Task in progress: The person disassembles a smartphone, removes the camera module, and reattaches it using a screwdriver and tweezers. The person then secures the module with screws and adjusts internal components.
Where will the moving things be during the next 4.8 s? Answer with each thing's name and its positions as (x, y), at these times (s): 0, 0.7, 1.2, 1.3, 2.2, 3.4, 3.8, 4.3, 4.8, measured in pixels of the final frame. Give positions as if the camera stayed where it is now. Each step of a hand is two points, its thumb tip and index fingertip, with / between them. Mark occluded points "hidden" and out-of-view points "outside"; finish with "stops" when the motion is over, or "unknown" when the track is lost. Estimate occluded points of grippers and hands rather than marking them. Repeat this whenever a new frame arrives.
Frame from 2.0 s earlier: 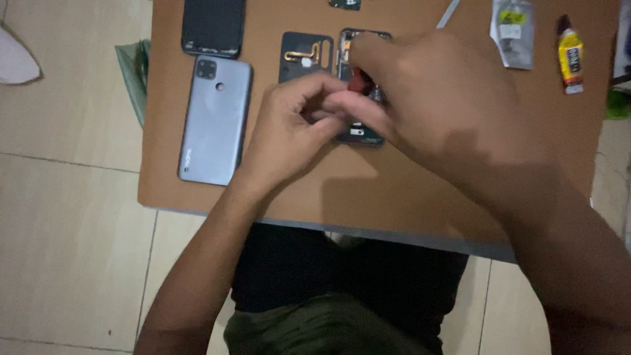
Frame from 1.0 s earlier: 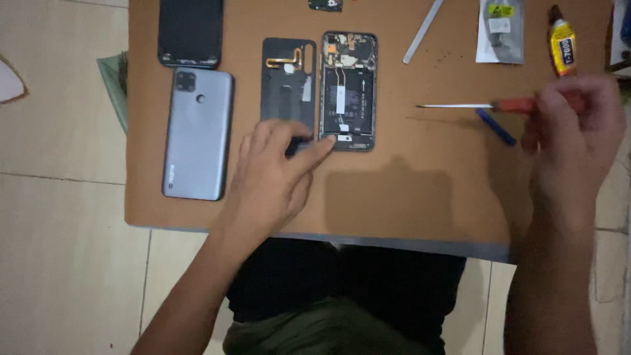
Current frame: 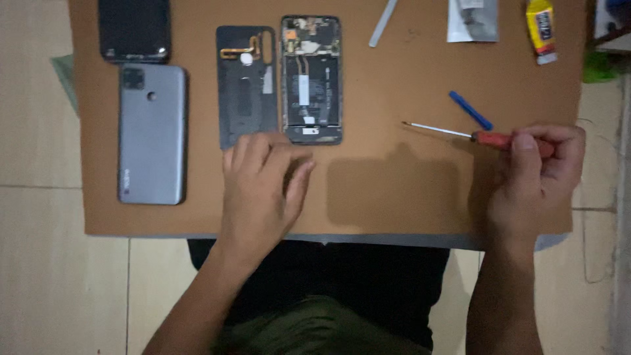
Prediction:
red-handled screwdriver: (479, 138) (391, 151) (389, 155) (390, 157) (390, 167) (399, 135) (393, 133) (386, 131) (378, 105)
left hand: (310, 168)/(304, 154) (302, 152)/(305, 147) (304, 154)/(306, 149) (304, 154)/(306, 149) (305, 161)/(309, 158) (319, 175)/(328, 140) (319, 179)/(330, 141) (322, 176)/(333, 142) (323, 174)/(333, 140)
right hand: (526, 135)/(532, 134) (434, 144)/(436, 143) (431, 149)/(434, 148) (432, 151)/(437, 151) (429, 165)/(437, 164) (424, 130)/(434, 121) (409, 128)/(418, 116) (395, 129)/(402, 114) (366, 121)/(391, 100)

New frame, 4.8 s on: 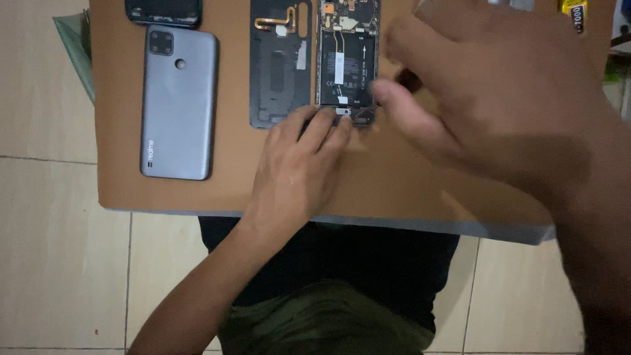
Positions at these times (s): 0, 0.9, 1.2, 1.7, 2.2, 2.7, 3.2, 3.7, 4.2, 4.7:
red-handled screwdriver: (404, 81) hidden hidden (382, 75) (381, 97) (391, 73) (387, 74) (396, 76) (394, 63) (390, 69)
left hand: (333, 156)/(346, 118) (366, 112)/(369, 82) (377, 124)/(381, 95) (373, 110)/(377, 98) (379, 109)/(392, 89) (378, 97)/(379, 62) (381, 101)/(383, 77) (381, 95)/(376, 71) (379, 89)/(382, 62) (380, 87)/(364, 68)
right hand: (389, 99)/(419, 76) (356, 92)/(365, 57) (370, 102)/(370, 78) (361, 104)/(385, 63) (375, 114)/(365, 82) (363, 104)/(372, 58) (357, 106)/(374, 54) (391, 102)/(376, 44) (379, 92)/(383, 31) (369, 93)/(380, 35)

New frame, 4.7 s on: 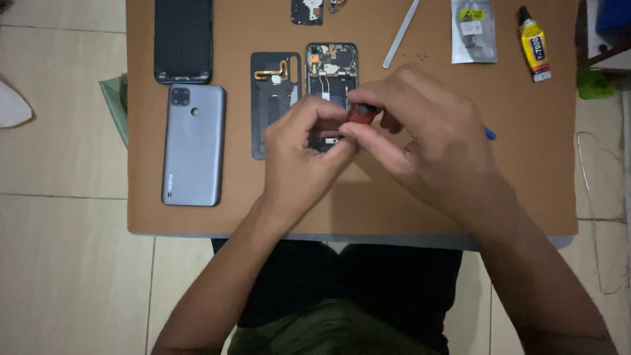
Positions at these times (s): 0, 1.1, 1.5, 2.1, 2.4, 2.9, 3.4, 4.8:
red-handled screwdriver: (360, 115) (356, 119) (365, 122) (455, 118) (481, 137) (479, 139) (415, 153) (411, 159)
left hand: (360, 130)/(345, 116) (360, 137)/(363, 115) (356, 140)/(356, 127) (314, 167)/(323, 149) (302, 179)/(317, 154) (311, 172)/(319, 148) (332, 160)/(326, 147) (322, 159)/(328, 151)
right hand: (346, 135)/(349, 91) (347, 146)/(345, 99) (346, 149)/(344, 106) (499, 94)/(502, 100) (527, 128)/(525, 139) (532, 128)/(524, 142) (475, 150)/(463, 157) (468, 158)/(460, 159)

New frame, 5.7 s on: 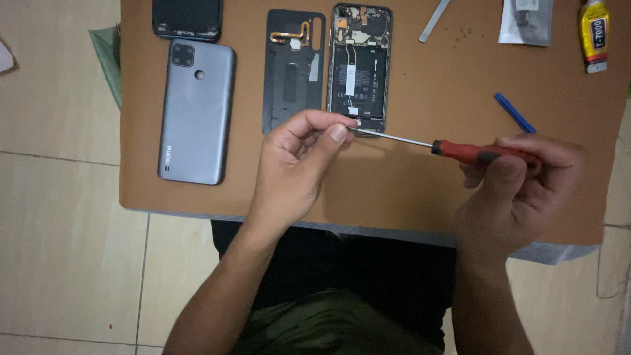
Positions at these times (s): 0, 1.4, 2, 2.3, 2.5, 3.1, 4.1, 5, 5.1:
red-handled screwdriver: (442, 149) (445, 121) (426, 115) (419, 114) (418, 113) (435, 101) (401, 86) (414, 108) (400, 110)
left hand: (343, 130)/(352, 126) (337, 152)/(348, 127) (331, 159)/(351, 124) (333, 160)/(352, 127) (332, 161)/(353, 127) (339, 159)/(359, 125) (400, 110)/(395, 81) (396, 118)/(415, 81) (400, 118)/(411, 79)
right hand: (508, 167)/(510, 153) (483, 117)/(508, 109) (435, 107)/(466, 98) (427, 105)/(460, 93) (427, 103)/(460, 91) (399, 118)/(442, 98) (394, 118)/(430, 77) (394, 132)/(401, 78) (398, 113)/(414, 87)

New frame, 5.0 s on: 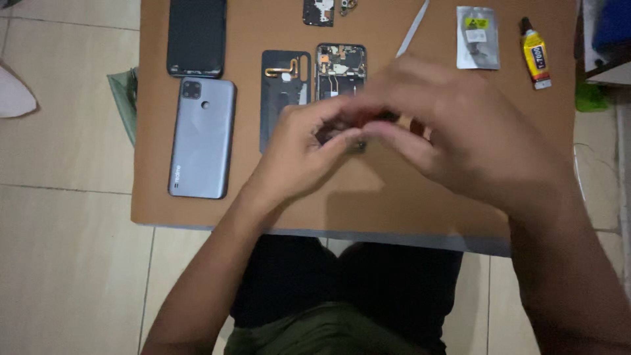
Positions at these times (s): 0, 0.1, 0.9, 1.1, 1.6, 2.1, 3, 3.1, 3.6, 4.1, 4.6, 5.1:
red-handled screwdriver: (369, 116) (361, 123) (368, 116) (363, 116) (367, 112) (368, 102) (373, 100) (370, 103) (372, 104) (382, 114) (449, 109) (446, 114)
left hand: (362, 135)/(373, 105) (365, 135)/(370, 102) (361, 134)/(360, 116) (363, 131)/(363, 116) (364, 126)/(373, 110) (363, 118)/(363, 104) (371, 128)/(367, 109) (355, 125)/(358, 111) (352, 125)/(358, 108) (374, 152)/(369, 107) (353, 154)/(347, 116) (332, 141)/(308, 90)
right hand: (355, 135)/(357, 95) (359, 124)/(371, 105) (349, 127)/(367, 106) (368, 128)/(358, 93) (364, 126)/(364, 98) (362, 111)/(379, 83) (353, 123)/(368, 96) (344, 126)/(372, 103) (347, 127)/(365, 90) (398, 106)/(414, 94) (445, 137)/(464, 133) (444, 143)/(460, 130)

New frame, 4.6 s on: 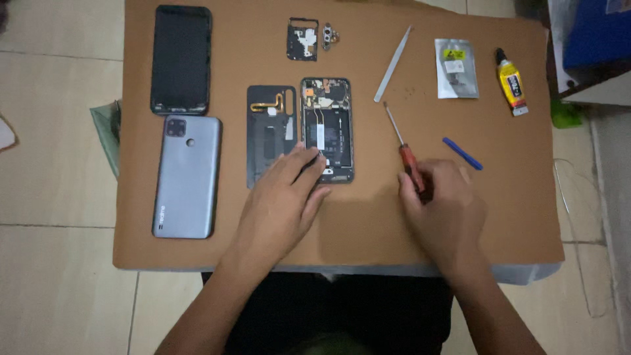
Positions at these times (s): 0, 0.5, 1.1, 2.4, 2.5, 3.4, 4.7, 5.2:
camera module with metal bracket: (329, 36) (329, 36) (329, 36) (288, 49) (286, 50) (285, 64) (302, 78) (301, 81)
left hand: (328, 192)/(322, 161) (310, 181)/(289, 142) (294, 69)/(291, 70) (287, 58)/(284, 41) (284, 56)/(281, 37) (286, 66)/(279, 54) (297, 81)/(292, 61) (294, 84)/(290, 64)
right hand: (406, 177)/(421, 173) (408, 182)/(419, 171) (386, 77)/(391, 68) (331, 60)/(330, 47) (326, 59)/(325, 50) (308, 107)/(305, 104) (303, 65)/(298, 55) (308, 66)/(300, 57)

